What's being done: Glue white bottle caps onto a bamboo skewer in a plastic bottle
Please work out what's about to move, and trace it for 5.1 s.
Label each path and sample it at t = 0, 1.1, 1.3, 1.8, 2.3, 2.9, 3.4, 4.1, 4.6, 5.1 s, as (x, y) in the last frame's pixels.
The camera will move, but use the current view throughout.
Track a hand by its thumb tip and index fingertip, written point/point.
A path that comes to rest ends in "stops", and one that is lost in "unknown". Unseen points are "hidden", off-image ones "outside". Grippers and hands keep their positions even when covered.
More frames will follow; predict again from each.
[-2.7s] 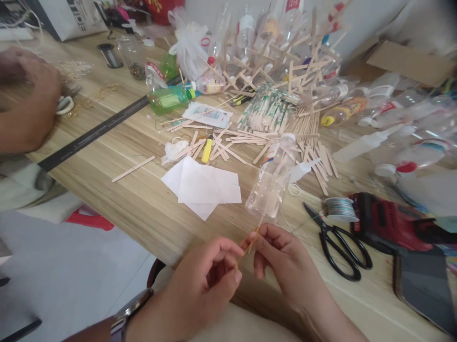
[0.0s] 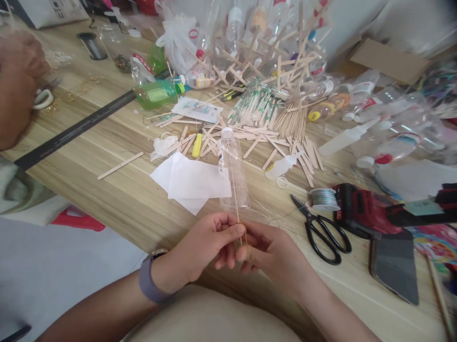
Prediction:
clear plastic bottle with bamboo skewer: (233, 174) (235, 159) (219, 167) (236, 161) (222, 170) (218, 171) (240, 174) (254, 175) (252, 174) (248, 169)
yellow rubber band: (243, 243) (239, 220) (239, 221) (237, 222) (237, 225) (238, 241) (240, 230) (242, 228) (244, 223) (246, 228)
left hand: (250, 224)/(244, 238) (219, 222)/(228, 222) (232, 226)/(235, 236) (245, 227)/(243, 244) (247, 232)/(244, 245) (246, 226)/(240, 238) (248, 229)/(242, 241) (237, 240)/(233, 254) (227, 221)/(235, 229) (246, 232)/(243, 240)
right hand: (231, 248)/(228, 247) (242, 223)/(238, 233) (241, 223)/(236, 235) (237, 230)/(226, 242) (234, 230)/(233, 227) (251, 252)/(250, 256) (233, 244)/(227, 243) (237, 220)/(241, 239) (237, 229)/(244, 243) (238, 234)/(242, 251)

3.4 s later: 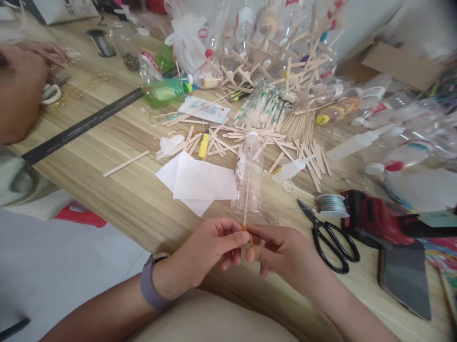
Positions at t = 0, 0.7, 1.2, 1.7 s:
clear plastic bottle with bamboo skewer: (249, 177) (264, 178) (262, 177) (258, 172)
yellow rubber band: (247, 235) (249, 232) (252, 227) (254, 233)
left hand: (256, 234)/(249, 246) (244, 245)/(239, 259) (233, 224)/(241, 232) (254, 237)/(251, 245)
right hand: (240, 249)/(234, 247) (245, 224)/(248, 243) (245, 233)/(252, 248) (246, 238)/(250, 256)

